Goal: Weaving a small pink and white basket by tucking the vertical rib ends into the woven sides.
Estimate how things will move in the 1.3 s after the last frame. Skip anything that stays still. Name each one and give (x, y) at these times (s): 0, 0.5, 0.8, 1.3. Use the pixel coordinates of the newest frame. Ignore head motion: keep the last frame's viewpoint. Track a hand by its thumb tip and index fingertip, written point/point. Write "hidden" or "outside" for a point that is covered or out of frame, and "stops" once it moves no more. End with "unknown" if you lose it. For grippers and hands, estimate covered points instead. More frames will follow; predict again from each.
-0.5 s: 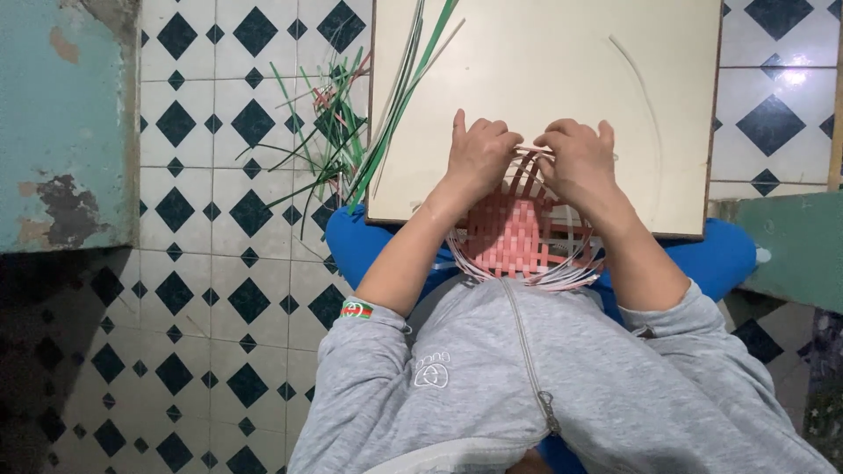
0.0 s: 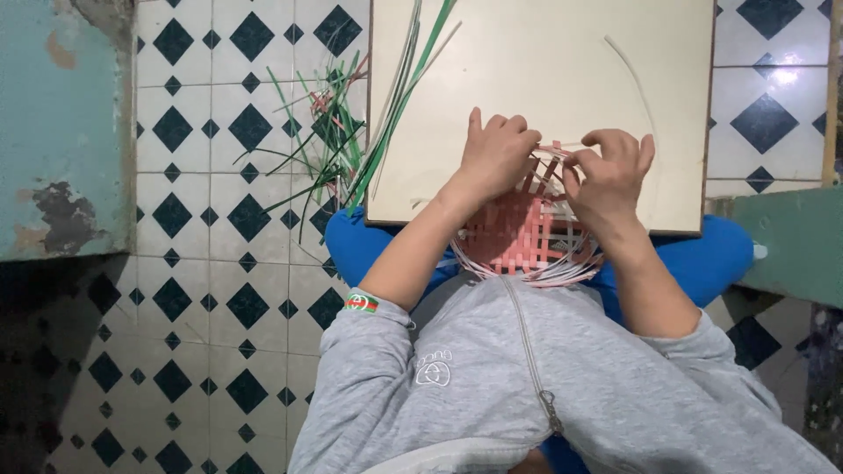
left hand: (525, 160)/(535, 142) (533, 145)/(532, 147) (531, 144)/(532, 146) (516, 141)/(523, 154)
right hand: (568, 164)/(573, 166) (562, 161)/(565, 166) (574, 180)/(578, 185) (585, 186)/(578, 187)

